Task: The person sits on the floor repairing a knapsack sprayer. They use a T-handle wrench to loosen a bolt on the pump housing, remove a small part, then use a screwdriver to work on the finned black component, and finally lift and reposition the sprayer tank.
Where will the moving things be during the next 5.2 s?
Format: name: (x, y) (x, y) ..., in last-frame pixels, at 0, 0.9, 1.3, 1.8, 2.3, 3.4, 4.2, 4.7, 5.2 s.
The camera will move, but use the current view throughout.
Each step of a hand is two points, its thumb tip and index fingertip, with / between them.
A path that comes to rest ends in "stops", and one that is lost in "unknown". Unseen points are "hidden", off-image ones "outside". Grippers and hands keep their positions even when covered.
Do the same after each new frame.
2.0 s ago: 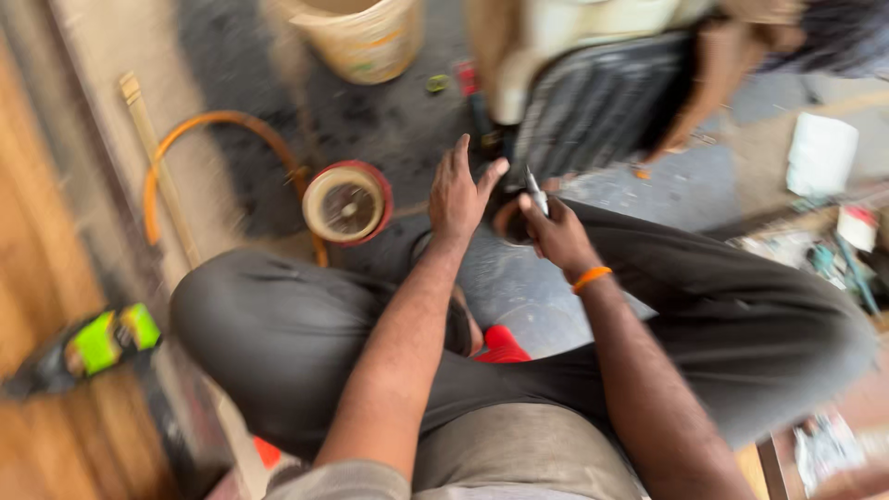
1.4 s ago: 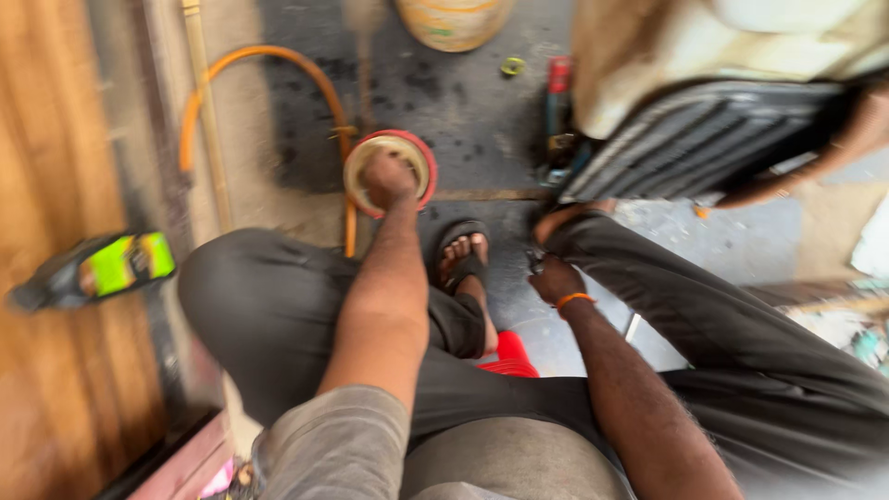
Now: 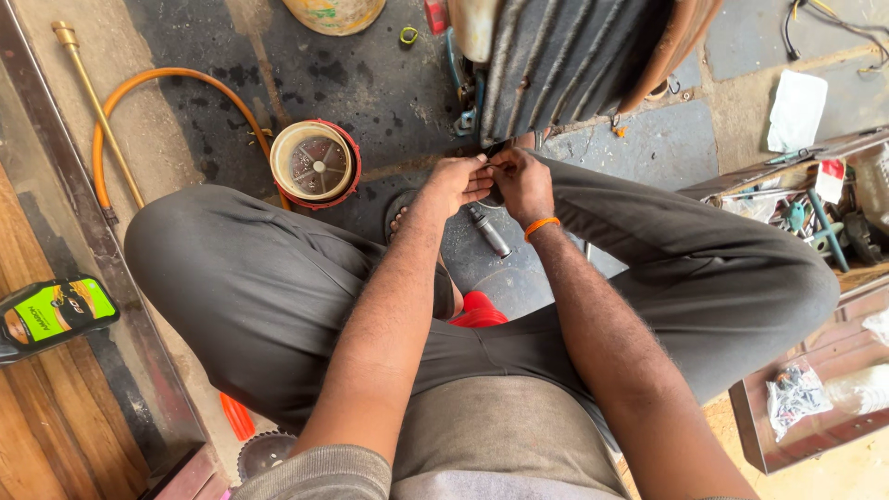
gray-handled screwdriver: (489, 232) (489, 232) (489, 232) (489, 232) (489, 232) (513, 178) (509, 166) stops
small metal screw: (490, 164) (493, 150) (493, 148) (494, 149) (495, 146) (498, 150) (496, 144) stops
left hand: (489, 148)/(495, 157) (491, 140)/(488, 142) (490, 138)/(490, 140) (493, 140)/(500, 144) (495, 134)/(499, 139) (494, 130)/(501, 134) stops
right hand: (486, 165)/(491, 155) (494, 142)/(498, 139) (493, 139)/(497, 138) (491, 135)/(498, 138) (492, 155)/(497, 154) (509, 197)/(526, 195) (497, 181)/(518, 168) (509, 145)/(489, 165) (497, 148)/(482, 159)

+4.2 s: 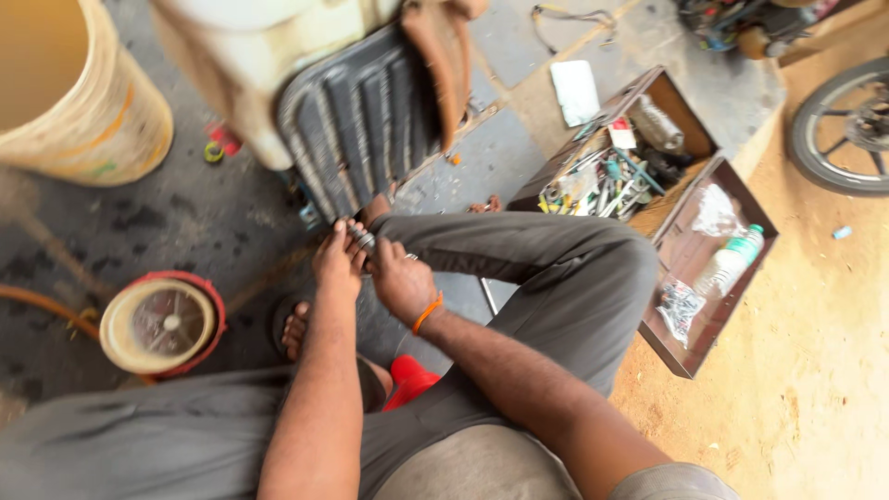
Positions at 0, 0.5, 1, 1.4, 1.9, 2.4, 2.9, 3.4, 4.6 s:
gray-handled screwdriver: (368, 243) (374, 252) (367, 250) (368, 259) (357, 248) (354, 249) (356, 250) (346, 249) (371, 239)
left hand: (337, 207)/(349, 206) (338, 206)/(348, 207) (342, 208)/(351, 206) (355, 221)/(373, 228) (347, 215)/(346, 226) (340, 221)/(328, 218) (347, 216)/(330, 214) (344, 223)/(326, 212) (387, 222)/(358, 223)
right hand: (365, 260)/(378, 240) (358, 228)/(349, 251) (350, 233)/(340, 248) (357, 221)/(343, 246) (345, 250)/(364, 242) (351, 251)/(370, 234) (351, 249)/(367, 243) (348, 241)/(357, 252) (395, 239)/(393, 243)

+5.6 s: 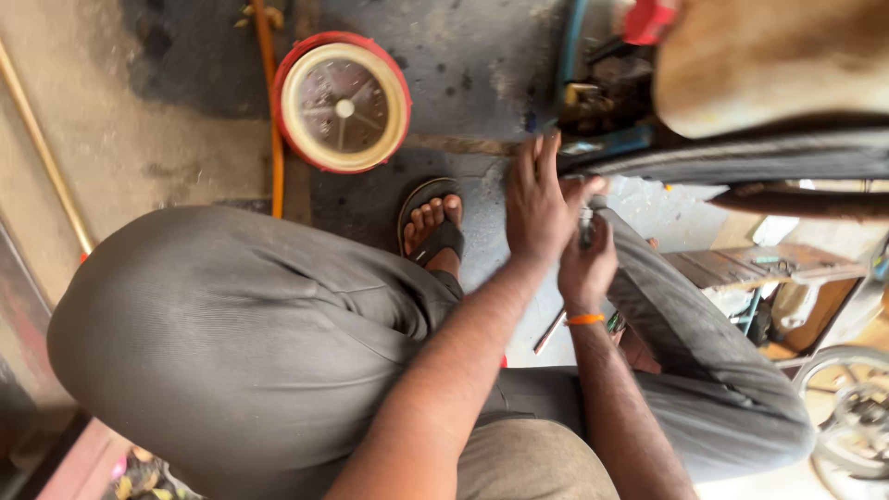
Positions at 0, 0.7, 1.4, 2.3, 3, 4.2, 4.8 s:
gray-handled screwdriver: (585, 226) (582, 210) (579, 213) (580, 201) (578, 196) (575, 220) (583, 205)
left hand: (600, 184)/(560, 141) (624, 171)/(576, 132) (626, 173)/(575, 138) (628, 171)/(575, 134) (631, 174)/(577, 132) outside outside/(754, 464)
right hand: (568, 214)/(593, 203) (600, 188)/(575, 204) (594, 188)/(565, 202) (585, 189)/(573, 199) (584, 183)/(567, 201) (593, 189)/(572, 195) (574, 206)/(573, 207)

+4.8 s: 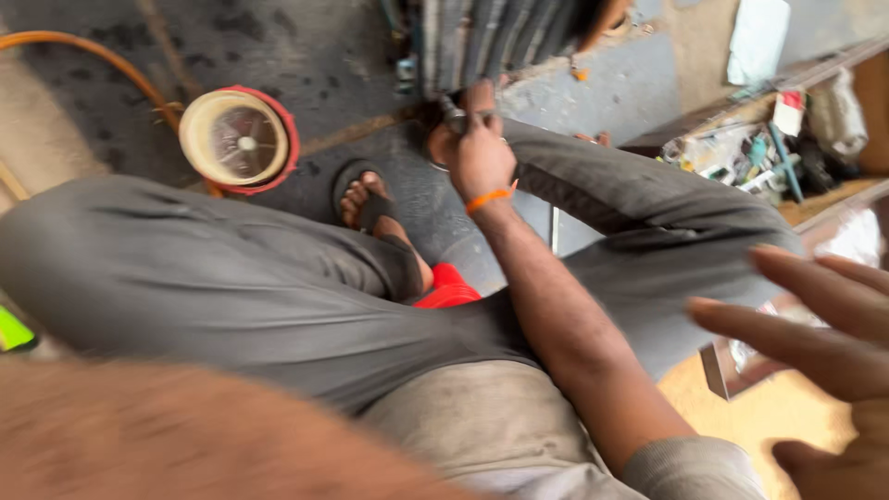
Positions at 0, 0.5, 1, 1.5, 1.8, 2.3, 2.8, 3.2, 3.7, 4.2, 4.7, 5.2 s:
gray-handled screwdriver: (454, 118) (452, 113) (451, 113) (453, 115) (448, 117) (449, 119) (453, 121) (453, 128) (455, 131) (443, 150) (864, 190) hidden
left hand: (700, 321)/(694, 254) (450, 45)/(392, 41) (462, 35)/(424, 44) (461, 36)/(418, 46) (461, 36)/(420, 48) (461, 37)/(417, 49) (461, 36)/(417, 49) (459, 34)/(416, 45) (459, 36)/(416, 43) (440, 90)/(406, 36) (429, 81)/(405, 27) (419, 84)/(428, 87)
right hand: (444, 122)/(451, 126) (438, 111)/(456, 109) (443, 112)/(460, 119) (439, 109)/(451, 123) (436, 105)/(446, 113) (438, 108)/(443, 124) (446, 99)/(440, 122) (451, 92)/(432, 119) (447, 92)/(423, 121) (439, 145)/(444, 169) (799, 240)/(784, 241) (653, 257)/(647, 265)

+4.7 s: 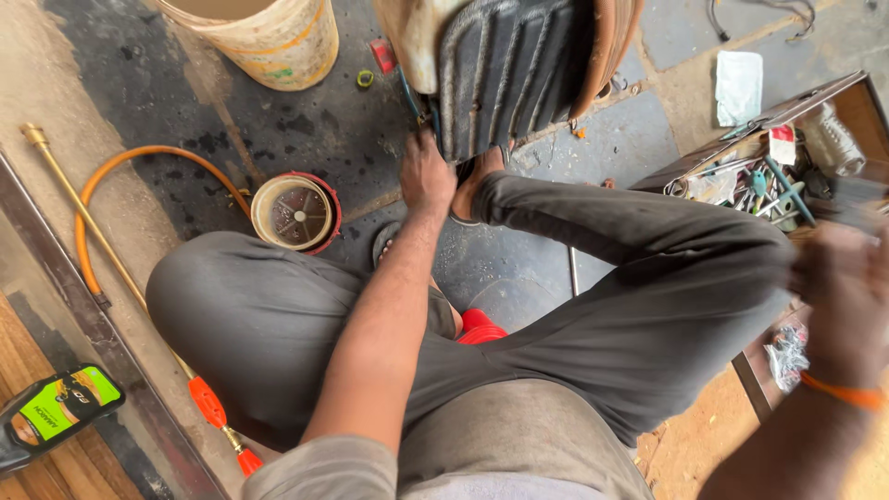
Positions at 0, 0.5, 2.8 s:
white knapsack sprayer with black ribbed back pad: (500, 58) (500, 58) outside
left hand: (449, 151)/(427, 113) (441, 155)/(449, 156) outside
right hand: (802, 255)/(790, 258) (676, 289)/(672, 297) outside/(694, 8)

